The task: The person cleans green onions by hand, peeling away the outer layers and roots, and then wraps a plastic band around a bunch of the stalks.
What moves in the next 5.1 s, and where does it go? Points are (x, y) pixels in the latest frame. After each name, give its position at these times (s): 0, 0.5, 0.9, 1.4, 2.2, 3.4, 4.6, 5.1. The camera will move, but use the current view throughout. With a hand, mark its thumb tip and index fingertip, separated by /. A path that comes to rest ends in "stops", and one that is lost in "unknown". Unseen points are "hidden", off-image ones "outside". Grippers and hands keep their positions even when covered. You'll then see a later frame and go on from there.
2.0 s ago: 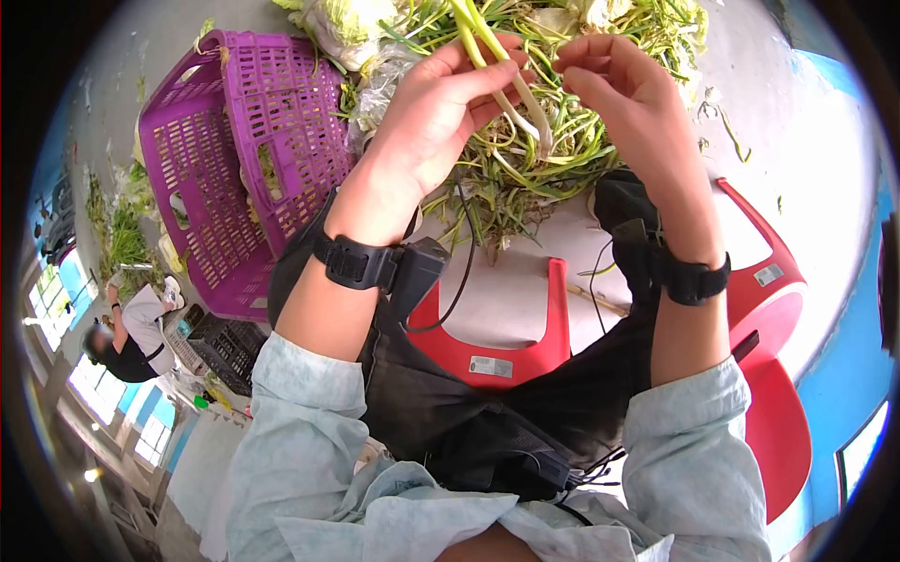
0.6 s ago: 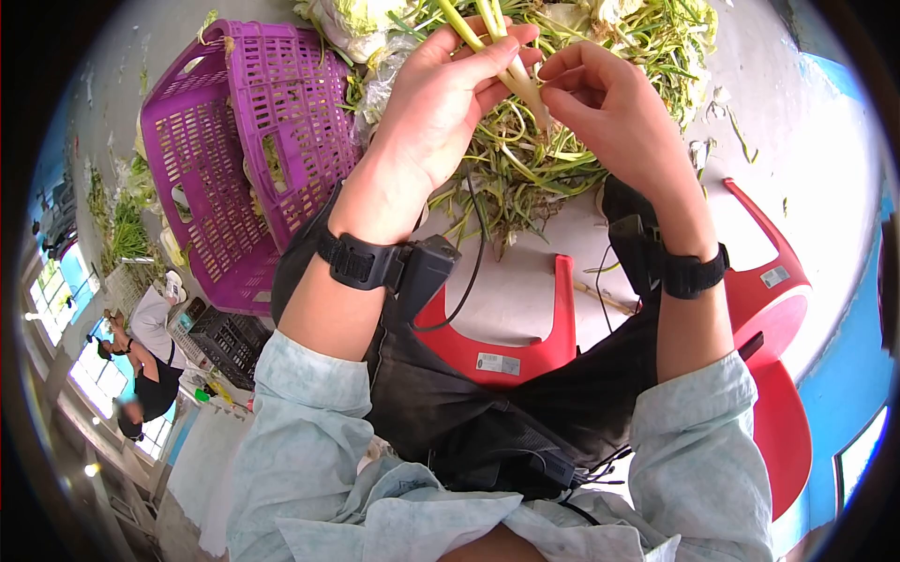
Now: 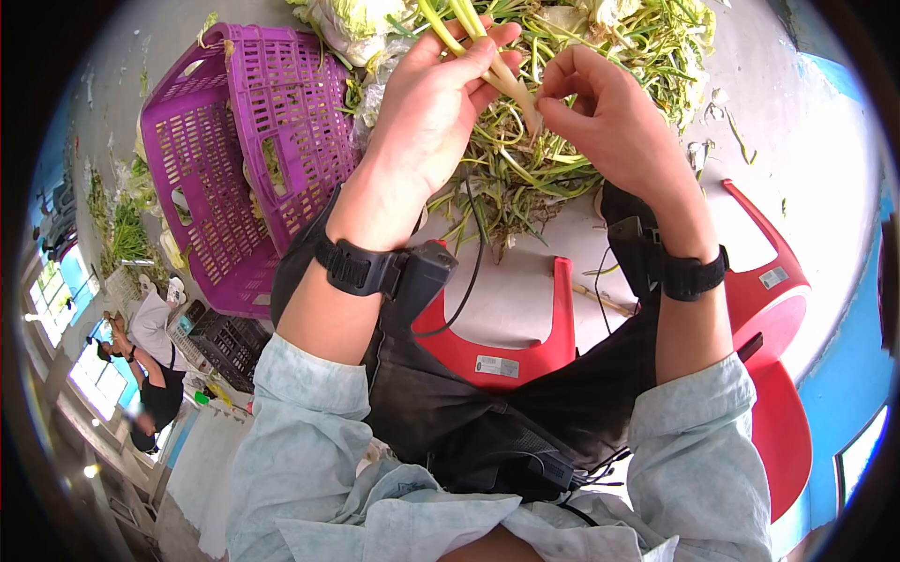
bunch of green onions: (475, 45) (433, 33) (430, 31) (511, 70) (553, 81) (472, 66) (280, 83) (335, 86)
left hand: (489, 39)/(492, 22) (436, 24)/(441, 8) (435, 25)/(435, 5) (528, 83)/(538, 64) (561, 117)/(574, 110) (480, 35)/(496, 53) (267, 38)/(303, 68) (330, 24)/(347, 64)
right hand: (547, 108)/(554, 93) (553, 116)/(563, 108) (568, 127)/(569, 112) (584, 70)/(583, 73) (558, 82)/(557, 83) (587, 58)/(571, 41) (563, 81)/(576, 69) (569, 94)/(576, 94)

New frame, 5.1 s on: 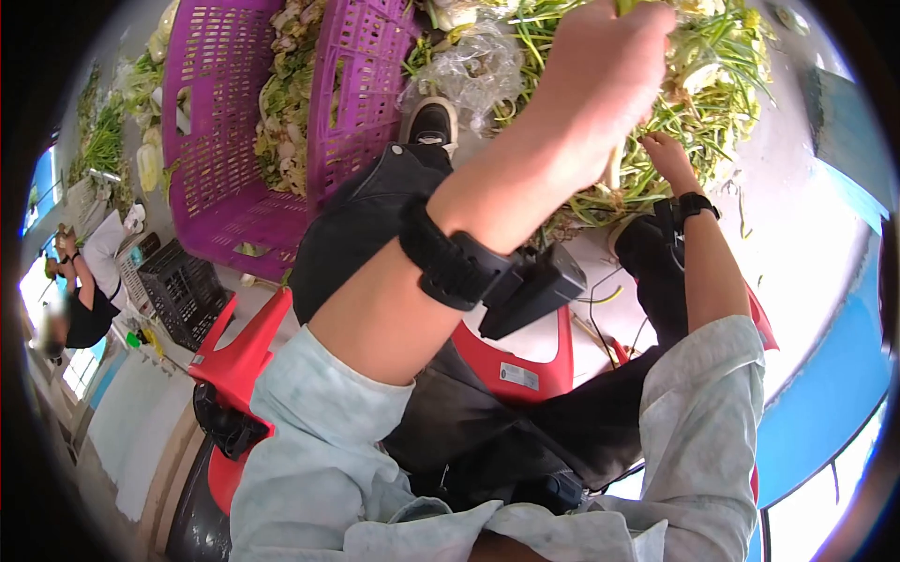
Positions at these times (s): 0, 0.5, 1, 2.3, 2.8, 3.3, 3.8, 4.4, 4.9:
bunch of green onions: (622, 49) (638, 90) (683, 128) (671, 118) (644, 105) (656, 111) (662, 123) stops
thin green onion: hidden (692, 110) (684, 170) (732, 141) (727, 138) (728, 143) (721, 129) (695, 134) (672, 147)
left hand: (667, 6)/(668, 51) (685, 47)/(679, 76) (697, 154)/(699, 129) (695, 143)/(679, 140) (685, 80)/(680, 82) (691, 87)/(683, 98) (699, 116)/(687, 122) (688, 100)/(689, 117) (692, 101)/(685, 115)
right hand: (643, 137)/(643, 139) (708, 165)/(699, 157) (694, 192)/(688, 186) (751, 159)/(739, 150) (766, 163)/(753, 144) (775, 163)/(758, 153) (767, 162)/(759, 151) (721, 179)/(714, 156) (684, 195)/(682, 178)

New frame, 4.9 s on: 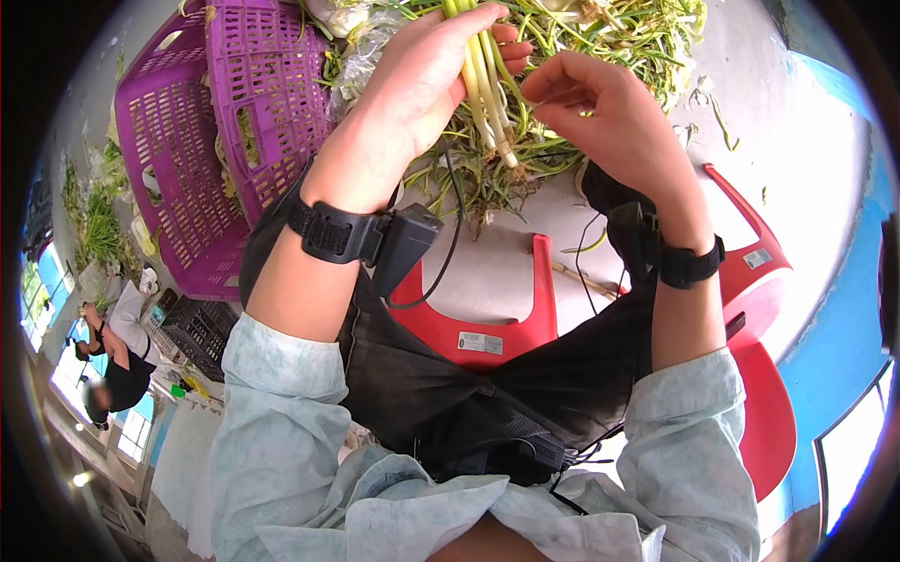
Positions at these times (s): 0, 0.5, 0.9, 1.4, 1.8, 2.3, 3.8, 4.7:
bunch of green onions: (475, 49) (490, 52) (497, 43) (473, 54) (441, 54) (410, 63) (514, 64) (530, 47)
thin green onion: (501, 63) (511, 48) (521, 44) (495, 48) (466, 53) (436, 60) hidden hidden
thick green onion with roots: hidden hidden hidden hidden hidden hidden (572, 84) (558, 31)
left hand: (496, 5)/(506, 23) outside/(516, 7) outside/(529, 4) outside/(500, 7) outside/(477, 14) outside/(438, 6) (541, 57)/(551, 59) (549, 82)/(562, 48)
right hand: (544, 108)/(536, 91) (518, 102)/(530, 60) (514, 102)/(524, 104) (519, 120)/(521, 93) (563, 138)/(561, 127) (545, 139)/(549, 127) (587, 58)/(585, 51) (555, 58)/(567, 47)

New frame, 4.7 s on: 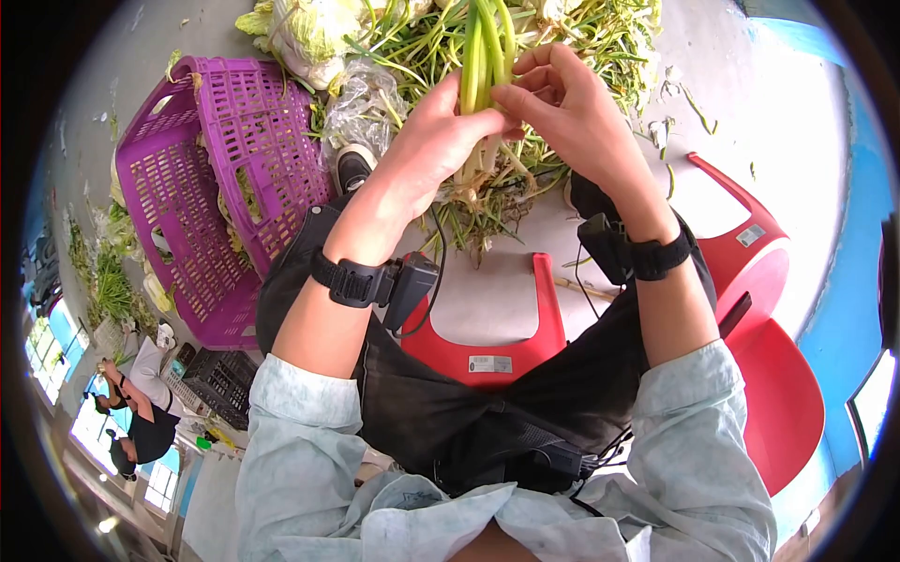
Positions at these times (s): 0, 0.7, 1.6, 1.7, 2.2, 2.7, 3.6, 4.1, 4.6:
bunch of green onions: (481, 84) (435, 87) (430, 89) (425, 88) (426, 92) (411, 126) (387, 138) (393, 131) (415, 115)
pale green onion stalk: hidden hidden hidden hidden hidden hidden hidden (538, 54) (467, 79)
left hand: (502, 114)/(511, 78) (474, 71)/(469, 73) (450, 56)/(458, 61) (451, 56)/(465, 55) (461, 58)/(481, 54) (409, 58)/(443, 66) (370, 64)/(395, 66) (397, 71)/(421, 79) (427, 59)/(448, 74)
right hand: (504, 90)/(516, 76) (486, 139)/(492, 127) (506, 138)/(501, 129) (517, 114)/(510, 105) (528, 98)/(524, 87) (514, 168)/(516, 164) (518, 180)/(520, 175) (547, 104)/(558, 84) (498, 114)/(505, 100)

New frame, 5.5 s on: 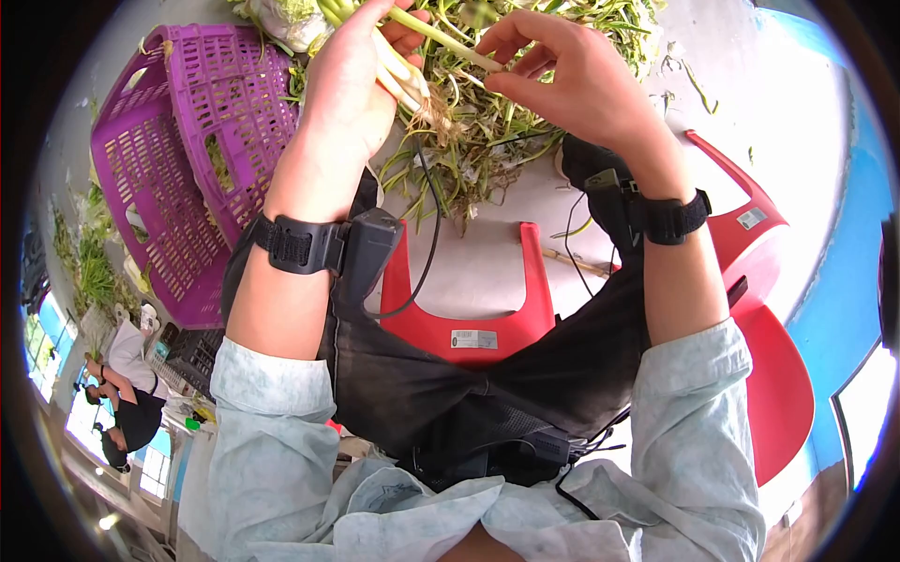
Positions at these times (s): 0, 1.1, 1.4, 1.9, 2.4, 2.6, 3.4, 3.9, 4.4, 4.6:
bunch of green onions: (377, 45) (391, 43) (405, 39) (413, 40) (411, 36) (408, 36) (409, 36) (416, 39) stops
pale green onion stalk: (422, 28) (419, 48) (433, 34) (440, 32) (435, 32) (430, 29) (430, 29) (436, 33) hidden hidden
left hand: outside/(402, 5) outside outside outside outside outside outside outside outside outside
right hand: (502, 77)/(494, 51) (476, 63)/(465, 54) (459, 62)/(464, 54) (456, 73)/(472, 55) (451, 77)/(470, 48) (454, 79)/(463, 48) (453, 76)/(461, 55) (462, 87)/(474, 63) (466, 85)/(476, 57) (464, 82)/(477, 56)

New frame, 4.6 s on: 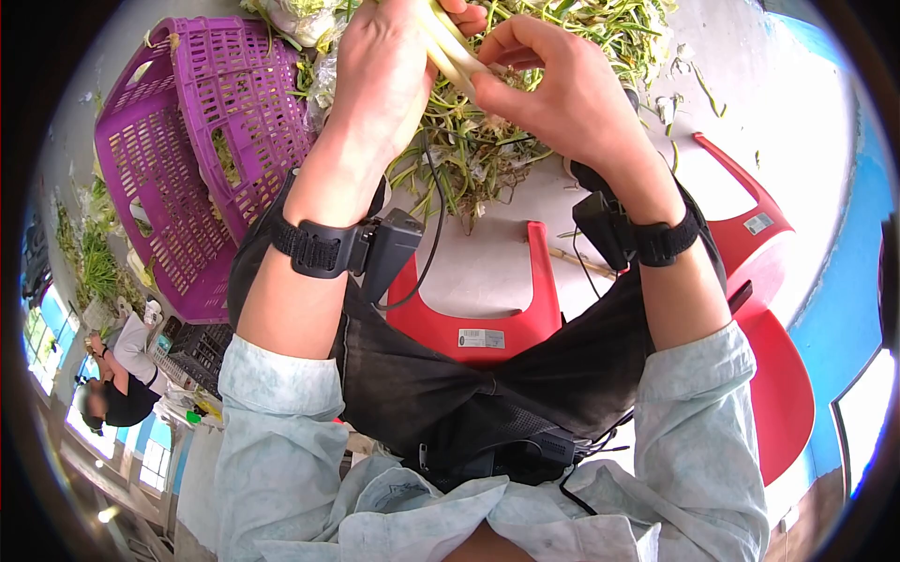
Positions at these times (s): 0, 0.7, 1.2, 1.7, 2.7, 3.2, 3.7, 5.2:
bunch of green onions: (436, 31) (414, 35) (409, 39) (408, 40) (396, 55) (358, 49) (365, 57) (416, 61)
left hand: outside outside outside outside outside outside outside (463, 2)/(474, 19)
right hand: (482, 83)/(495, 56) (495, 82)/(494, 64) (508, 73)/(501, 61) (515, 70)/(514, 56) (526, 77)/(531, 71) (512, 111)/(525, 93) (519, 110)/(517, 111) (513, 45)/(502, 28)

